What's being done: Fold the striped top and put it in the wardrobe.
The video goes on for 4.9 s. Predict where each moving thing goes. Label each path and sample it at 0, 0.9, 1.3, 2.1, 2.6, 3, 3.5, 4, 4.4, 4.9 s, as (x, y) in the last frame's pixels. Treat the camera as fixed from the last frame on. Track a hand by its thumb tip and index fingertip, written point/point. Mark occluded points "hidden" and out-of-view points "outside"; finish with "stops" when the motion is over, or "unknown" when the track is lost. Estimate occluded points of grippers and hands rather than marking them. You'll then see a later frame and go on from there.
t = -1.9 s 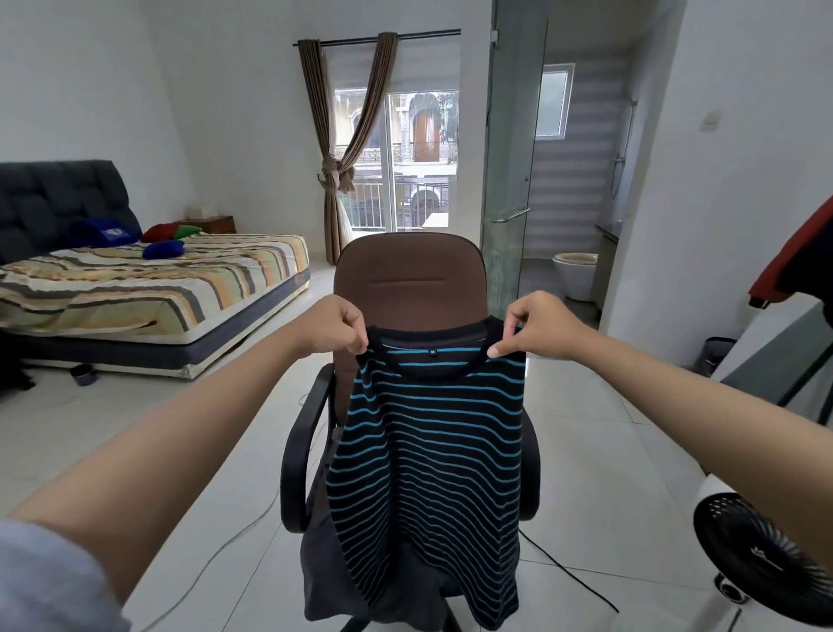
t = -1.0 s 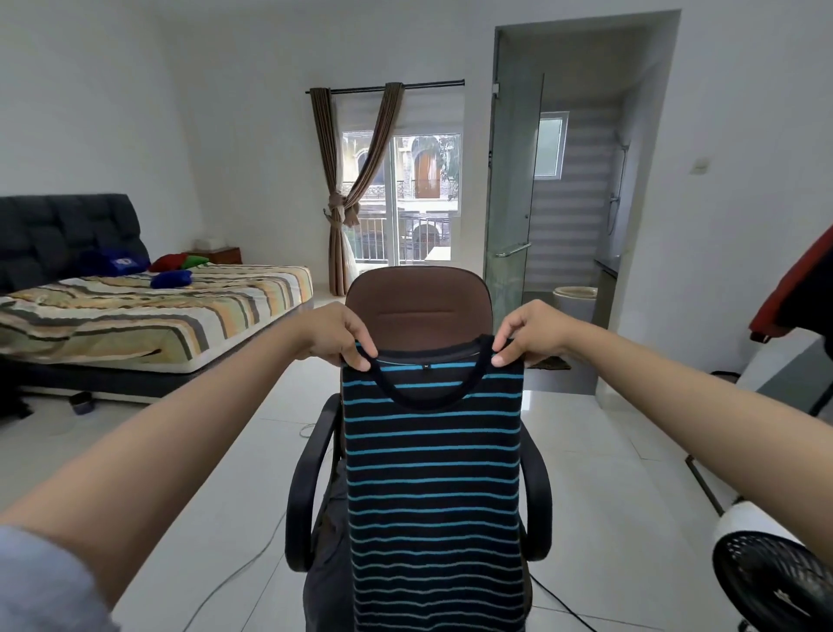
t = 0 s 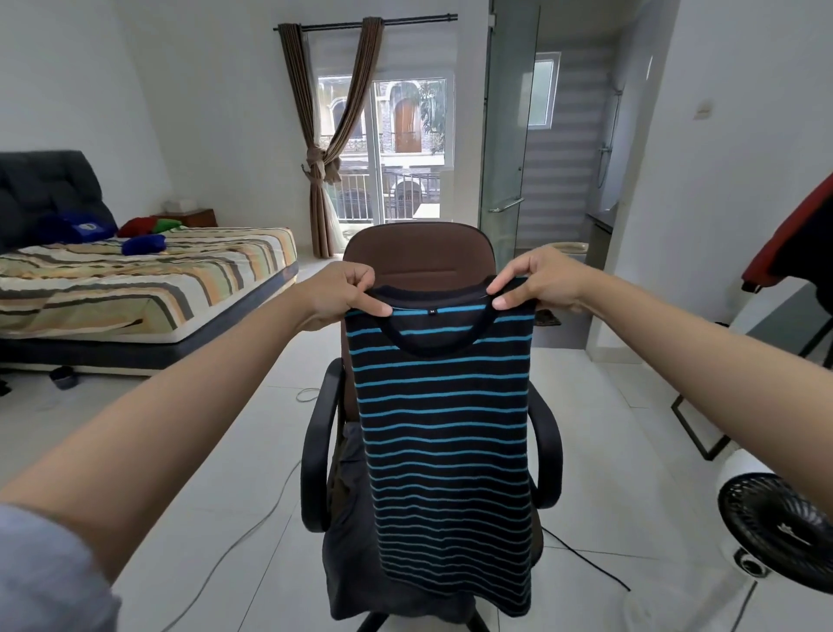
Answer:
black top with blue stripes: (445, 443) (423, 341) (424, 303) (428, 495) (424, 495) (424, 499) (423, 513) (422, 511) (423, 513) (419, 500)
left hand: (389, 321)/(356, 294) (388, 257)/(399, 240) (397, 256)/(405, 240) (398, 527)/(417, 496) (389, 485)/(398, 466) (385, 459)/(384, 455) (378, 468)/(376, 464) (384, 484)/(370, 473) (384, 486)/(390, 482) (373, 479)/(376, 468)
right hand: (494, 307)/(489, 293) (454, 255)/(452, 244) (455, 256)/(454, 247) (482, 510)/(478, 496) (468, 486)/(464, 477) (457, 459)/(451, 452) (453, 468)/(456, 461) (451, 476)/(465, 459) (451, 486)/(452, 474) (449, 471)/(446, 453)

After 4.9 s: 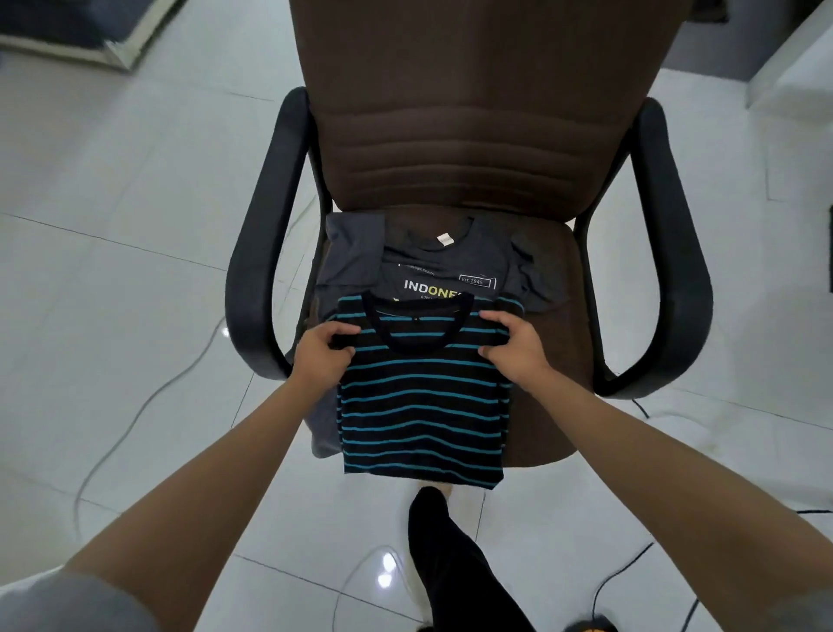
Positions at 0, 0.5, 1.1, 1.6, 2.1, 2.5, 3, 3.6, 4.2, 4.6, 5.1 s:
black top with blue stripes: (422, 391) outside hidden hidden hidden hidden hidden hidden hidden hidden hidden
left hand: (352, 350)/(359, 332) outside unknown
right hand: (479, 350)/(479, 316) (169, 425)/(88, 352) unknown

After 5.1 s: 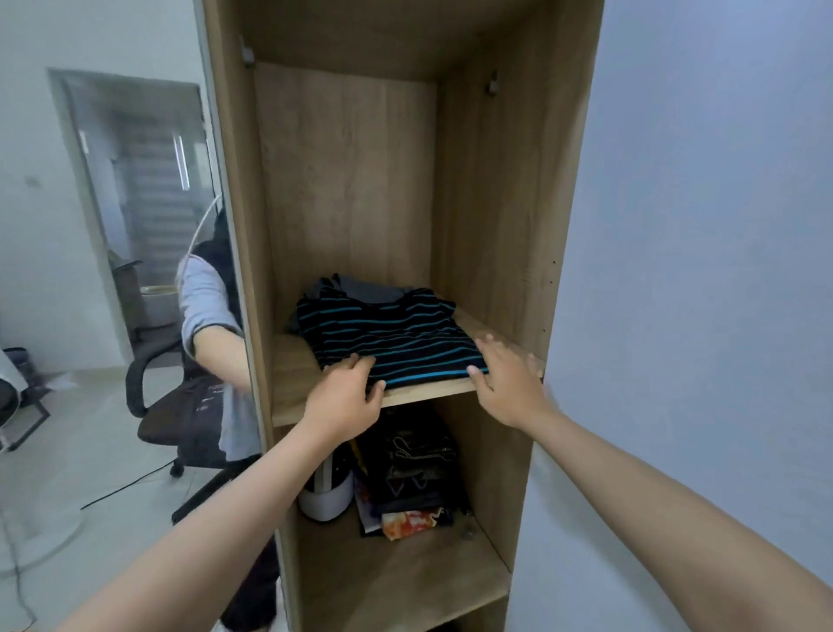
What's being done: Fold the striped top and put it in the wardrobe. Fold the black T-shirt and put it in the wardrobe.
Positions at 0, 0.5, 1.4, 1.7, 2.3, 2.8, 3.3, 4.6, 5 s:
left hand: (382, 377)/(370, 350) outside/(573, 601) unknown
right hand: (469, 364)/(476, 338) outside unknown

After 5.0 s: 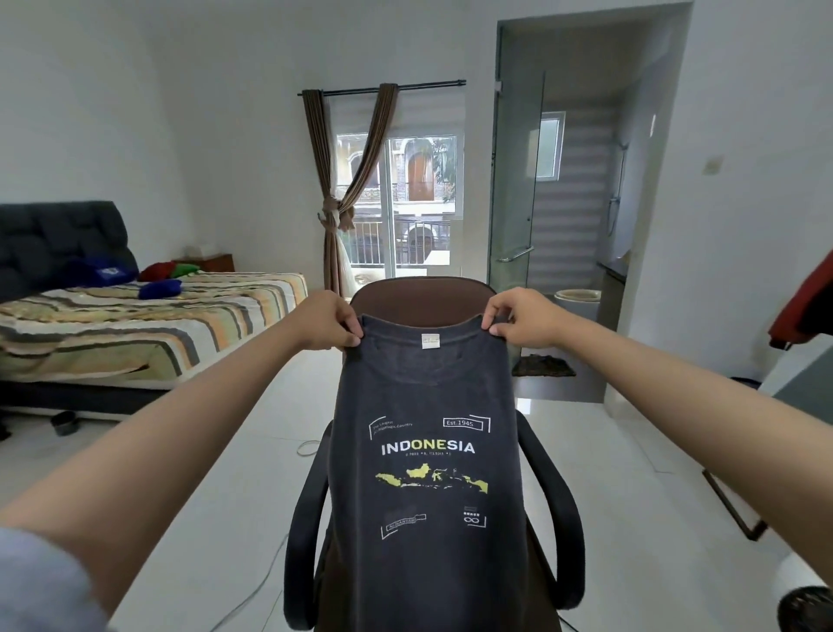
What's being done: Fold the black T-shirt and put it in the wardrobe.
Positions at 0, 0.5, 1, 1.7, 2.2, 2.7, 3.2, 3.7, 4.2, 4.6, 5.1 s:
black Indonesia T-shirt: (429, 480) (409, 448) (401, 459) (405, 473) (406, 491) (400, 488) (393, 484) (384, 504) (369, 507) (375, 483) (407, 415)
left hand: (358, 340)/(361, 338) (350, 319)/(342, 309) (343, 328)/(338, 325) (342, 329)/(334, 319) (339, 348)/(333, 340) (345, 355)/(332, 346) (332, 338)/(318, 324) (319, 351)/(323, 334) (317, 354)/(292, 331) (337, 349)/(357, 326) (378, 310)/(386, 305)
right hand: (492, 330)/(485, 331) (470, 314)/(484, 300) (461, 328)/(471, 314) (461, 332)/(484, 311) (458, 350)/(480, 329) (461, 354)/(484, 334) (452, 341)/(472, 317) (443, 351)/(455, 331) (430, 358)/(428, 345) (420, 345)/(423, 333) (443, 310)/(441, 303)

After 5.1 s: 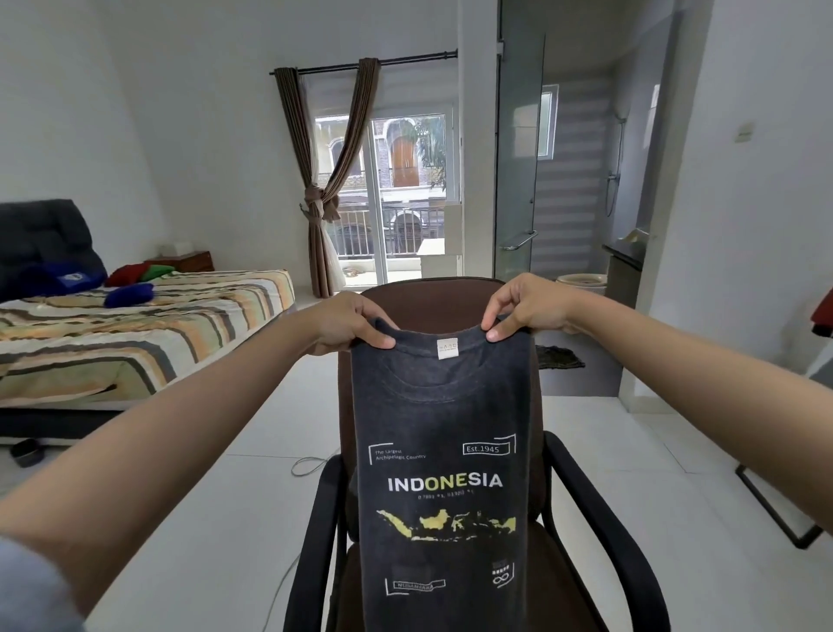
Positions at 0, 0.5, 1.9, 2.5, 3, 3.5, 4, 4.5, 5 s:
black Indonesia T-shirt: (444, 502) (455, 416) outside outside outside outside outside outside outside
left hand: (392, 346)/(402, 339) (409, 329)/(418, 323) outside (425, 605)/(426, 593) (421, 603)/(415, 591) outside/(413, 620) outside/(423, 626) outside/(372, 613) outside
right hand: (486, 342)/(483, 333) (489, 323)/(487, 316) outside (504, 606)/(502, 598) (495, 615)/(497, 603) outside/(522, 606) outside/(492, 630) (464, 608)/(452, 578) outside/(97, 605)

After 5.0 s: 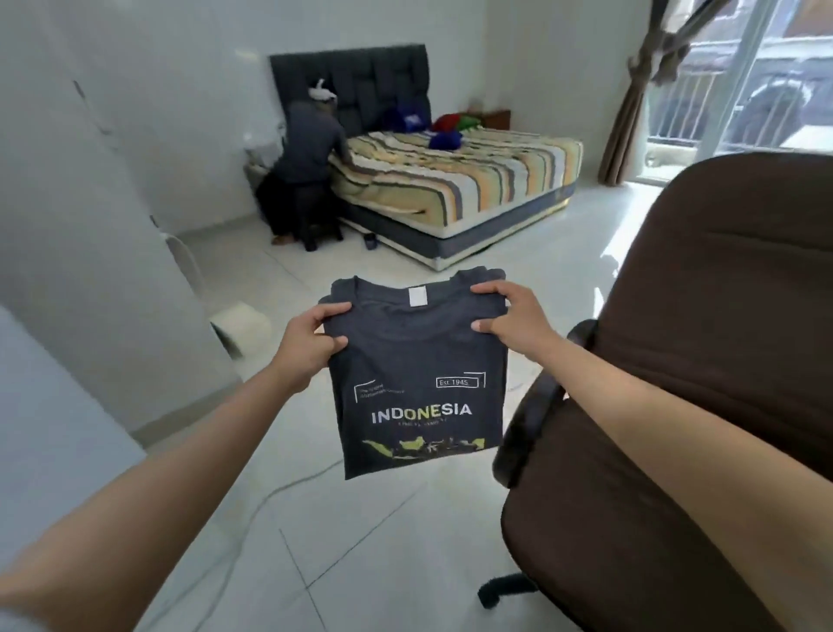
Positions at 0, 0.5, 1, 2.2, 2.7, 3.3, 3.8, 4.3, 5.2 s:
black Indonesia T-shirt: (418, 375) (41, 326) outside hidden hidden hidden hidden outside outside
left hand: (344, 343)/(350, 308) outside outside unknown
right hand: (472, 331)/(470, 295) (105, 257)/(77, 212) outside unknown

